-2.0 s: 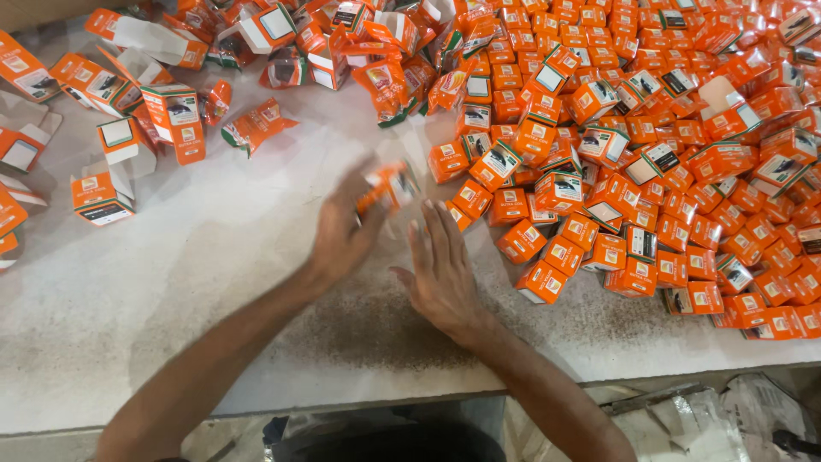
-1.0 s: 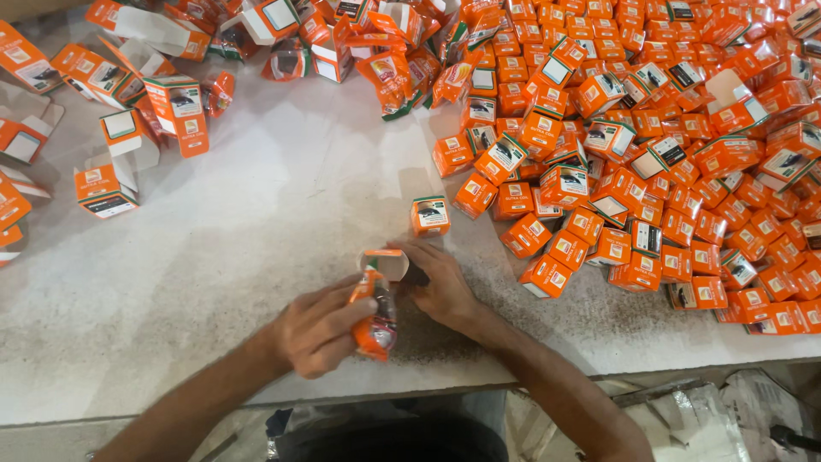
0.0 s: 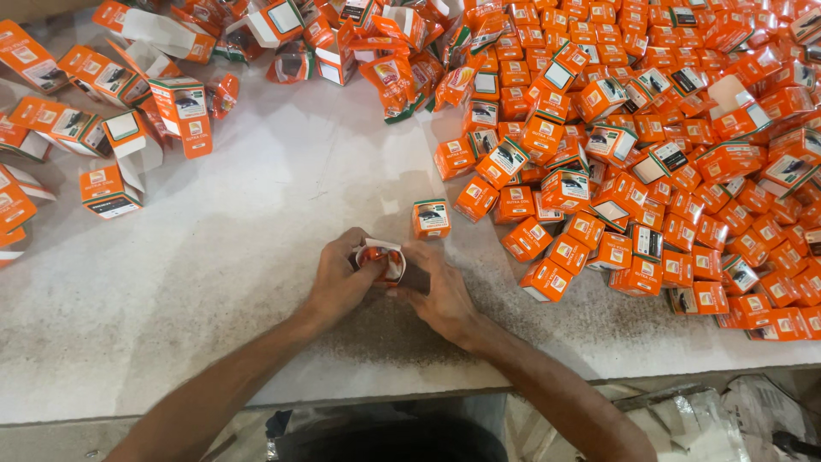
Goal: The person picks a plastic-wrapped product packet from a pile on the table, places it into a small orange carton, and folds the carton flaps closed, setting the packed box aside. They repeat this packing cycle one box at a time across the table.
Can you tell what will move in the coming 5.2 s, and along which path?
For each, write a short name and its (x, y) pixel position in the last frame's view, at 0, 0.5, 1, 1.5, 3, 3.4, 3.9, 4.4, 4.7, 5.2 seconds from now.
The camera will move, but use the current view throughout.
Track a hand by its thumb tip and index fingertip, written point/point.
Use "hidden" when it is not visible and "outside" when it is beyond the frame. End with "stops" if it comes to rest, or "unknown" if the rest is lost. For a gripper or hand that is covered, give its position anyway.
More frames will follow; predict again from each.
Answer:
small orange carton: (381, 263) (378, 264) (381, 265) (394, 273) (524, 232) stops
small orange carton: (431, 218) (431, 218) (431, 218) (431, 218) (513, 153) (505, 139) stops
left hand: (380, 260)/(377, 257) (356, 254)/(382, 252) (378, 255)/(380, 251) (382, 294)/(389, 270) (527, 177)/(507, 91) (482, 144)/(474, 65) outside (388, 62)/(377, 20) outside (357, 8)/outside
right hand: (391, 292)/(406, 240) (403, 290)/(388, 253) (395, 292)/(391, 262) (402, 293)/(413, 257) (555, 217)/(633, 170) (571, 232)/(652, 183) (430, 256)/(433, 219) stops

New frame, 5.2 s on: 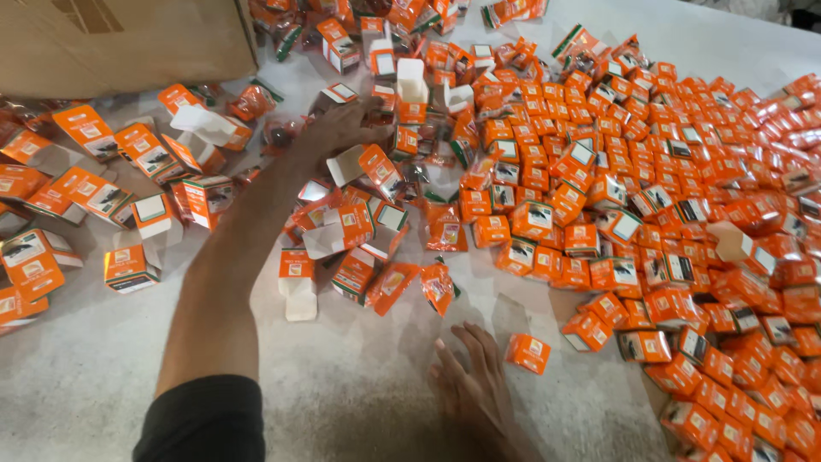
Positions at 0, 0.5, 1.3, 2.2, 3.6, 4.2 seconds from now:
small orange carton: hidden hidden (440, 417) (432, 428) (417, 420) (420, 429)
orange plastic-wrapped packet: (391, 286) (391, 286) (391, 286) (413, 446) (399, 404) hidden
left hand: (396, 136)/(383, 95) (357, 220)/(376, 187) (405, 458)/(404, 419) (414, 450)/(423, 443) (422, 418)/(419, 405) (414, 431)/(430, 416)
right hand: (436, 370)/(442, 343) (436, 383)/(459, 351) (429, 457)/(429, 416) (420, 455)/(437, 421) (419, 455)/(433, 419) (424, 453)/(433, 434)

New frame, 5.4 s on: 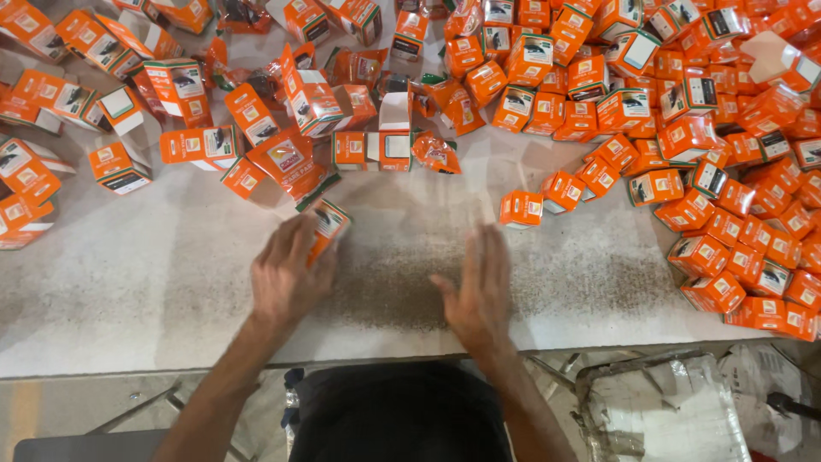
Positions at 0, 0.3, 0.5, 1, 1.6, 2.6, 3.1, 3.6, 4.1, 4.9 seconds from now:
small orange carton: (323, 228) (450, 264) (451, 267) (449, 270) (430, 278) (425, 276) (415, 263) (416, 270) (426, 276) (502, 210)
orange plastic-wrapped packet: (436, 153) (436, 153) (450, 151) (409, 229) (403, 298) (428, 285) (418, 269) hidden hidden hidden
left hand: (340, 250)/(321, 218) (433, 229)/(421, 205) (445, 157)/(451, 129) (403, 250)/(404, 200) (389, 306)/(385, 310) (430, 284)/(431, 268) (417, 259)/(409, 250) (415, 270)/(412, 271) (409, 290)/(422, 275) (313, 217)/(340, 185)
right hand: (433, 274)/(474, 231) (443, 283)/(465, 247) (445, 285)/(466, 249) (441, 290)/(461, 254) (420, 299)/(434, 262) (436, 295)/(438, 264) (427, 295)/(438, 259) (439, 291)/(429, 269) (431, 289)/(446, 272) (454, 247)/(504, 208)

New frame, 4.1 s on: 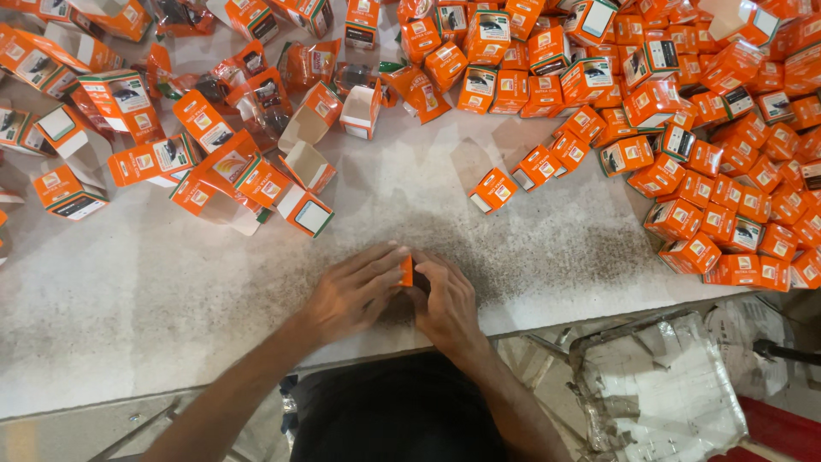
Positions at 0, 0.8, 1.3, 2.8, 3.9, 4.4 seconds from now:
small orange carton: (403, 271) (448, 212) (453, 181) stops
small orange carton: (286, 196) (286, 196) (410, 248) (398, 259) (388, 273) (390, 268)
orange plastic-wrapped packet: (232, 167) (232, 167) hidden (389, 268) (384, 275) (386, 268)
left hand: (386, 287)/(396, 271) (278, 224)/(301, 188) (275, 199)/(268, 152) (390, 303)/(395, 266) (382, 271)/(364, 228) (375, 285)/(393, 258)
right hand: (408, 283)/(420, 265) (425, 239)/(470, 194) (400, 270)/(419, 225) (408, 292)/(411, 251) (396, 298)/(409, 253) (394, 291)/(390, 262)

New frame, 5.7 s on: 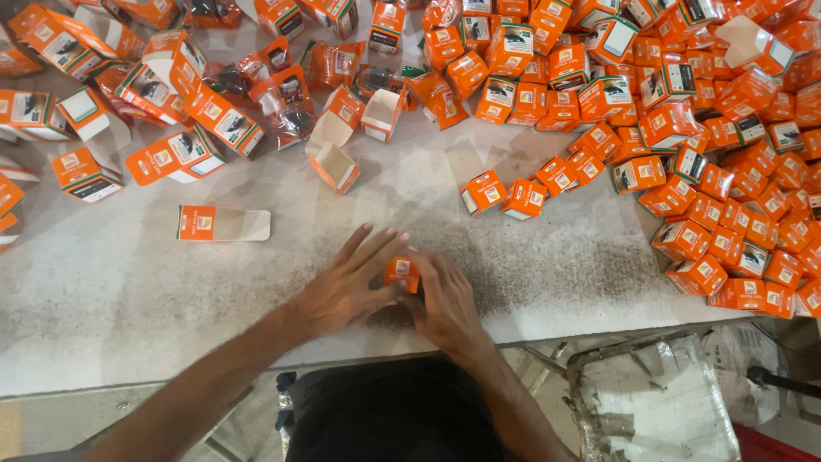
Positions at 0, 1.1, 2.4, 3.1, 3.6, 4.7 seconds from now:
small orange carton: (402, 273) (514, 208) stops
small orange carton: (335, 167) (395, 270) (402, 257) (392, 267) (396, 270) (465, 201)
orange plastic-wrapped packet: (285, 107) (286, 92) (396, 268) (388, 268) hidden hidden
left hand: (385, 304)/(391, 287) (306, 151)/(303, 118) (389, 270)/(381, 226) (375, 275)/(396, 258) (392, 270)/(399, 251) (350, 204)/(327, 164)
right hand: (400, 296)/(414, 254) (389, 291)/(401, 247) (392, 294)/(410, 255) (402, 294)/(404, 259) (402, 291)/(405, 264) (461, 223)/(477, 178)

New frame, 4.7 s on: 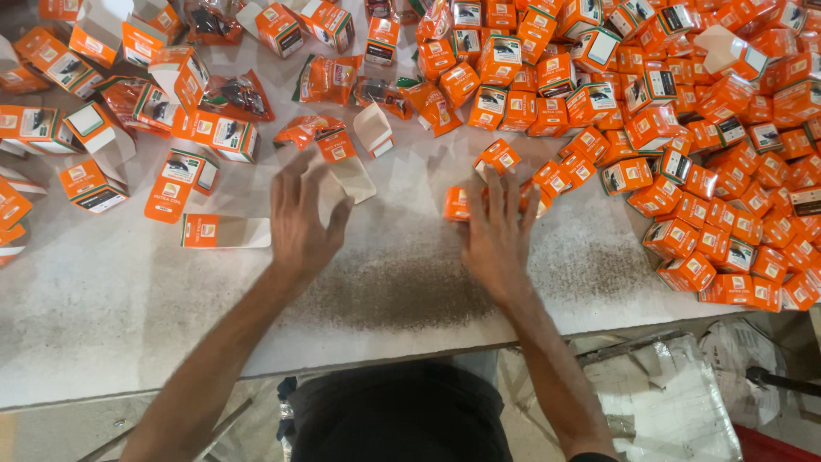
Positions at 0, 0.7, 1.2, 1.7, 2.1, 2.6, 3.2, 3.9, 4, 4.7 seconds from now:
small orange carton: (460, 203) (483, 186) stops
small orange carton: (344, 160) (387, 251) (393, 272) (401, 256) (398, 257) (396, 261) (392, 263) (394, 271) stops
orange plastic-wrapped packet: (304, 130) (304, 130) (339, 231) (395, 276) (395, 267) (393, 268) (394, 267) hidden hidden hidden
left hand: (351, 207)/(328, 169) (297, 160)/(320, 104) (337, 250)/(336, 216) (382, 289)/(404, 279) (382, 285)/(393, 267) (395, 277)/(393, 255) (392, 274)/(381, 266) (381, 269)/(394, 256) (381, 282)/(399, 261) (377, 304)/(390, 285)
right hand: (457, 224)/(472, 181) (390, 276)/(401, 239) (391, 298)/(402, 259) (399, 290)/(404, 259) (392, 294)/(402, 258) (387, 299)/(401, 261) (393, 297)/(407, 255) (390, 294)/(397, 268) (392, 296)/(400, 268) (394, 293)/(412, 256)

